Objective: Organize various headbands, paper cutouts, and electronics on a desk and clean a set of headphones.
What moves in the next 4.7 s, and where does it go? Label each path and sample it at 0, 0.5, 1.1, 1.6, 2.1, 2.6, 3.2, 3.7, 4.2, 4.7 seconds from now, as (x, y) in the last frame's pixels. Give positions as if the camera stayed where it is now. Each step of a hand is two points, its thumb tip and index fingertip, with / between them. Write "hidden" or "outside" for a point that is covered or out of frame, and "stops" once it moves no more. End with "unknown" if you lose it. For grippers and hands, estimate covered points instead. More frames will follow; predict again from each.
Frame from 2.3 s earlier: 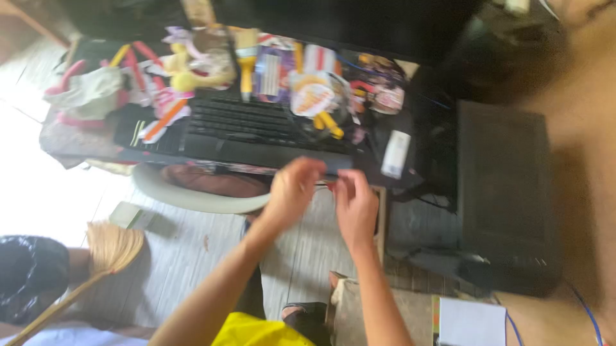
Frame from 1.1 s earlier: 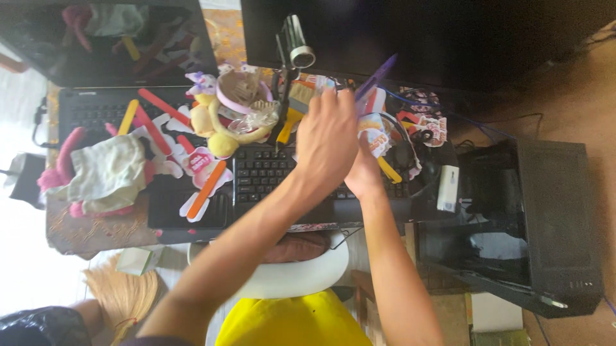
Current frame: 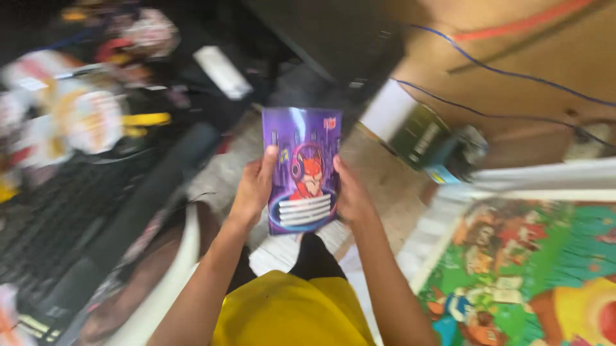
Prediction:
purple cartoon notebook: (302, 170) (415, 144) (406, 102) (420, 80) (409, 82) (416, 138) stops
left hand: (280, 153)/(284, 166) (374, 174)/(368, 159) (368, 125)/(364, 109) (384, 123)/(394, 102) (395, 135)/(411, 121) (366, 130)/(363, 112) (301, 194)/(300, 180) (140, 290)/(139, 278) (161, 228)/(163, 217) (114, 290)/(111, 282)
right hand: (333, 161)/(323, 153) (409, 164)/(406, 157) (406, 151)/(402, 152) (397, 145)/(416, 128) (395, 156)/(407, 134) (383, 161)/(395, 137) (304, 189)/(305, 177) (173, 260)/(164, 251) (246, 181)/(257, 181) (136, 244)/(111, 243)

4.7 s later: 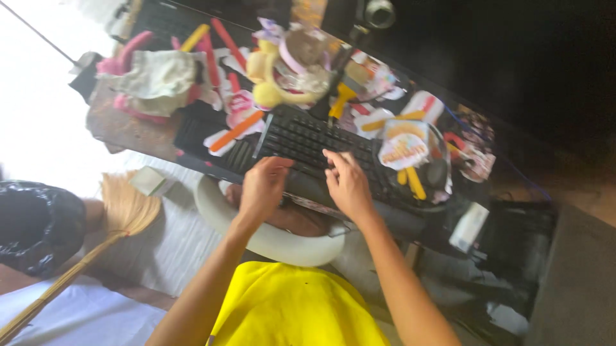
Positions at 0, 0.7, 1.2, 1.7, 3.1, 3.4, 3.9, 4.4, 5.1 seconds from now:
pink bear headband: (120, 77) (120, 77) (120, 77) (120, 77) (146, 76) (101, 63) (318, 74) (604, 329) hidden
off-white cloth: (159, 81) (159, 81) (159, 81) (159, 81) (250, 65) stops
clear plastic wrapper: (300, 85) (262, 59) (175, 68) (175, 68) hidden hidden hidden hidden hidden
left hand: (285, 169)/(290, 163) (204, 129)/(211, 124) (160, 102)/(151, 87) (224, 119)/(222, 109) (145, 91)/(127, 91) (91, 35)/(54, 10) (283, 140)/(291, 105) (518, 280)/(523, 229) unknown
right hand: (328, 172)/(325, 152) (273, 83)/(273, 72) (249, 93)/(246, 78) (308, 151)/(310, 143) (271, 97)/(260, 66) (118, 128)/(129, 67) (336, 105)/(321, 118) outside unknown

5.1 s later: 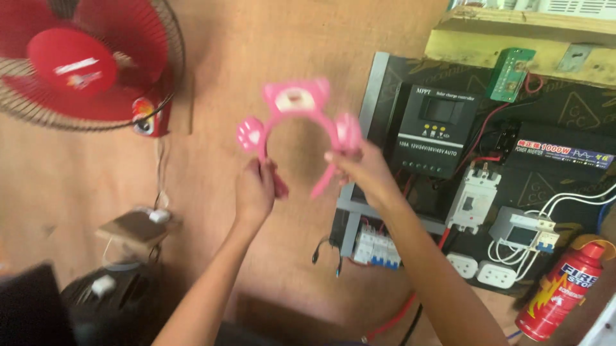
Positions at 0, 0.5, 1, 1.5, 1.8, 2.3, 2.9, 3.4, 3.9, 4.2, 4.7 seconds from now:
pink bear headband: (298, 130) (336, 25) (348, 38) (356, 45) (357, 51) (356, 67) (355, 92) (323, 103) stops
left hand: (268, 161)/(277, 174) (312, 65)/(315, 74) (330, 73)/(330, 79) (334, 79)/(337, 86) (335, 81)/(347, 94) (346, 108)/(360, 117) (346, 124)/(352, 141) (328, 138)/(331, 145) outside unknown
right hand: (329, 160)/(333, 153) (367, 32)/(373, 20) (373, 37)/(371, 28) (385, 46)/(386, 36) (387, 59)/(385, 51) (393, 87)/(393, 77) (389, 81)/(396, 85) (337, 105)/(339, 98) outside outside unknown

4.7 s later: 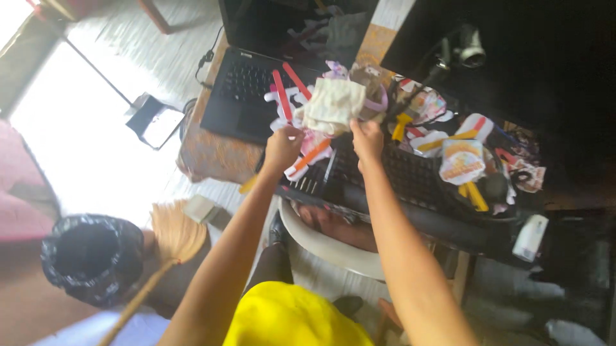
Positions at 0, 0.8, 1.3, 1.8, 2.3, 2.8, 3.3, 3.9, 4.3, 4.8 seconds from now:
lilac headband with three character heads: (361, 88) (342, 84) (341, 78) (363, 86) (612, 282) outside hidden hidden hidden hidden
off-white cloth: (333, 106) (247, 125) (241, 116) (306, 106) stops
left hand: (303, 135)/(300, 137) (250, 113)/(246, 110) (247, 100)/(219, 67) (339, 121)/(339, 115) (529, 243)/(528, 250) outside outside unknown
right hand: (352, 120)/(364, 119) (339, 101)/(343, 96) (340, 115)/(341, 114) (343, 137)/(344, 118) (577, 320)/(558, 300) outside unknown

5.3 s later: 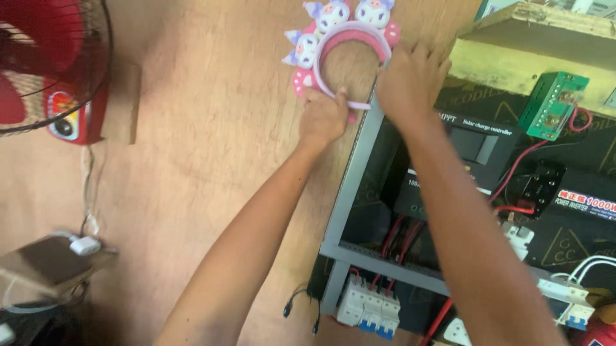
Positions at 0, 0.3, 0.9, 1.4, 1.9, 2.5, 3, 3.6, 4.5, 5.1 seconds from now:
lilac headband with three character heads: (345, 40) outside stops
left hand: (343, 89)/(311, 93) (257, 172)/(235, 153) unknown
right hand: (380, 73)/(397, 58) (287, 200)/(308, 174) unknown

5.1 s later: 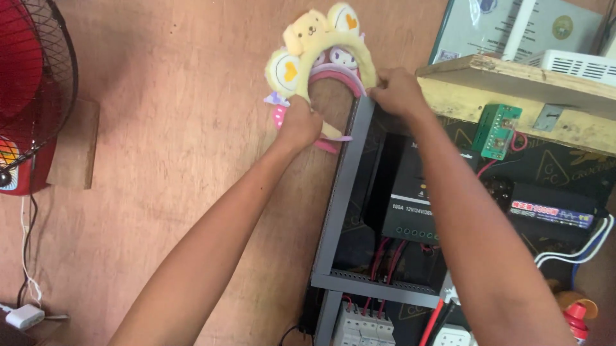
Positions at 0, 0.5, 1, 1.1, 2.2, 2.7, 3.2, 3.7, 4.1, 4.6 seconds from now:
yellow plush dog headband: (321, 60) (332, 72) hidden hidden hidden hidden hidden hidden hidden hidden
left hand: (315, 112)/(306, 104) (332, 117)/(312, 106) unknown
right hand: (372, 88)/(379, 83) (384, 93)/(385, 93) (309, 218)/(321, 208) (234, 340)/(241, 321) unknown

